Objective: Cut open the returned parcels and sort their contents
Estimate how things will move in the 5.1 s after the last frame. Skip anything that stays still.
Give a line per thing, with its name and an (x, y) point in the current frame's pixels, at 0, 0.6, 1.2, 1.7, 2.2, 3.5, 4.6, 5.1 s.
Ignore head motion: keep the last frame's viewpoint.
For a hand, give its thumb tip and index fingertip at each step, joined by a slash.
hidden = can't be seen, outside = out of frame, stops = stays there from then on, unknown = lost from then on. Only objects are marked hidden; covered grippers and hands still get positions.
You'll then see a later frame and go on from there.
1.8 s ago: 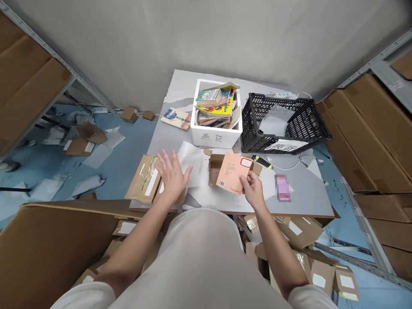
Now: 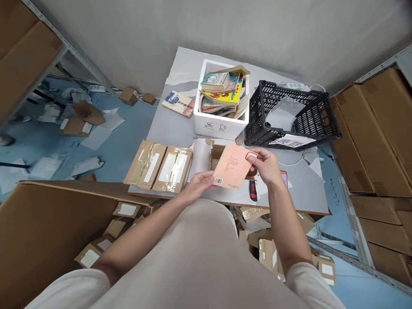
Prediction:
open cardboard parcel box: (225, 160) (225, 160) (225, 160) (225, 160) (225, 160) (264, 172) (326, 248) outside
white foam wrapping sheet: (202, 156) (202, 156) (202, 156) (202, 156) (202, 156) (228, 193) (248, 216) (260, 239)
thin pink book: (232, 167) (235, 167) (235, 161) (232, 158) (223, 111) hidden hidden hidden
left hand: (215, 175)/(223, 175) (219, 177)/(223, 172) (216, 174)/(219, 172) (214, 169)/(216, 168) (202, 162)/(199, 157) (233, 191)/(229, 176) (304, 237)/(301, 215) (291, 270)/(304, 251)
right hand: (247, 156)/(247, 153) (260, 152)/(249, 149) (253, 150)/(249, 148) (248, 151)/(244, 144) (235, 116)/(236, 113) (268, 194)/(270, 186) (327, 278)/(342, 264) outside

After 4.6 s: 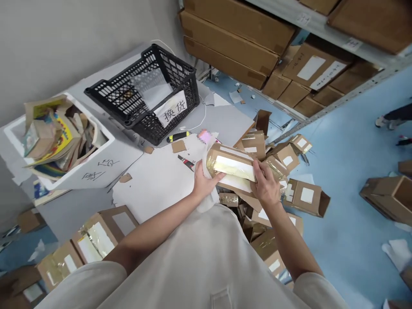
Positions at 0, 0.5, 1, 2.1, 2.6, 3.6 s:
open cardboard parcel box: (232, 167) (279, 201) (294, 208) hidden hidden hidden
white foam wrapping sheet: (206, 191) (237, 187) hidden (236, 186) stops
taped cardboard parcel with white labels: (106, 236) (106, 236) (106, 236) (106, 236) (111, 241) (155, 184)
left hand: (222, 173)/(211, 159) (245, 196)/(245, 172) unknown
right hand: (255, 179)/(253, 161) (307, 210)/(307, 207) (312, 230)/(317, 223) (146, 192)/(138, 186) (83, 224)/(94, 218) (170, 172)/(169, 170)

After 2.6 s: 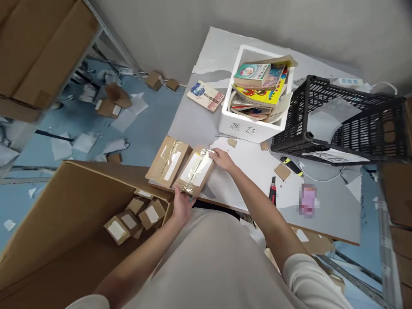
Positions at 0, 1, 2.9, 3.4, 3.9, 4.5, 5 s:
taped cardboard parcel with white labels: (195, 172) (245, 176) (245, 183) (244, 182) (242, 182) (243, 178) (248, 173)
left hand: (174, 186)/(185, 180) (236, 188)/(228, 168) (228, 179)/(226, 180) (227, 191)/(226, 184) (227, 175)/(226, 176) (228, 191)/(225, 184) (235, 178)/(229, 170)
right hand: (210, 153)/(209, 152) (272, 191)/(267, 185) (274, 189)/(264, 189) (261, 201)/(261, 191) (265, 187)/(260, 189) (261, 201)/(261, 190) (273, 182)/(265, 181)

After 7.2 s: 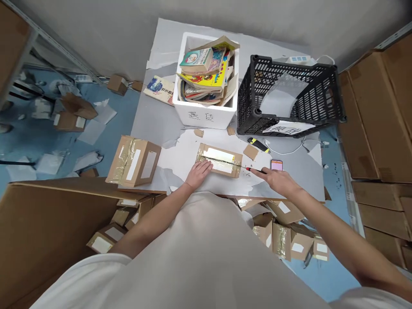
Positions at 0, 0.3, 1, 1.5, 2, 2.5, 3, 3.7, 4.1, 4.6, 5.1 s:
taped cardboard parcel with white labels: (219, 160) (219, 158) (220, 160) (220, 158) (210, 152) (209, 153) stops
red and black utility knife: (257, 173) (256, 173) (255, 175) (255, 188) (235, 166) (227, 179) (240, 159) (238, 166) (240, 172) (247, 186) (230, 164)
left hand: (204, 171)/(214, 166) (215, 176)/(216, 158) (217, 173)/(219, 148) (219, 171)/(219, 147) (211, 170)/(201, 154) (205, 139)/(205, 126) (195, 160)/(186, 145) (208, 169)/(208, 146) (209, 169)/(207, 146) (210, 170)/(207, 145) (191, 166)/(189, 160)

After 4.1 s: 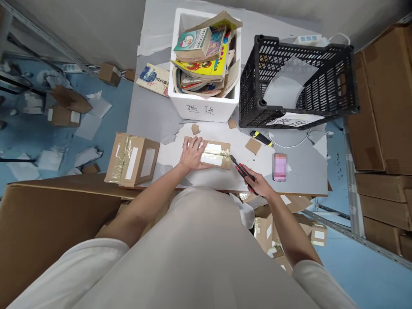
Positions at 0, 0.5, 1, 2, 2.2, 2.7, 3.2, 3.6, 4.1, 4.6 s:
red and black utility knife: (243, 173) (251, 183) (235, 160) (234, 168) (237, 167) (235, 145) (207, 152) (214, 153) (256, 163) (246, 170)
left hand: (210, 167)/(207, 142) (210, 168)/(207, 142) (191, 165)/(189, 157) (192, 176)/(190, 165) (189, 172)/(189, 167) (197, 167)/(192, 155) (198, 166)/(203, 161) (196, 167)/(203, 161) (204, 169)/(205, 158) (208, 168)/(208, 139)
right hand: (244, 178)/(242, 165) (248, 186)/(249, 175) (233, 166)/(233, 163) (232, 173)/(232, 170) (234, 172)/(235, 169) (232, 153)/(234, 150) (210, 156)/(210, 152) (221, 156)/(218, 153) (257, 171)/(257, 164) (246, 170)/(246, 161)

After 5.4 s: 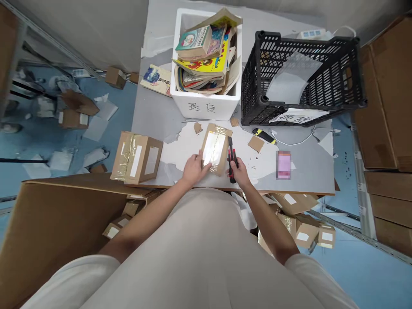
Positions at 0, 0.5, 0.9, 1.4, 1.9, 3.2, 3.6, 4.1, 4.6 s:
red and black utility knife: (232, 160) (233, 169) (233, 171) (244, 159) (239, 168) (235, 175) (246, 165) (251, 171) (251, 171)
left hand: (210, 164)/(201, 149) (207, 159)/(203, 141) (208, 141)/(204, 129) (208, 162)/(206, 141) (212, 166)/(207, 139) (213, 164)/(206, 139) (211, 161)/(208, 146) (208, 167)/(210, 161) (209, 164)/(209, 160)
right hand: (233, 161)/(232, 159) (234, 169)/(233, 168) (234, 170)/(233, 170) (244, 159)/(245, 155) (241, 167)/(243, 157) (244, 185)/(246, 171) (246, 174)/(248, 162) (233, 157)/(236, 142) (221, 138)/(223, 137)

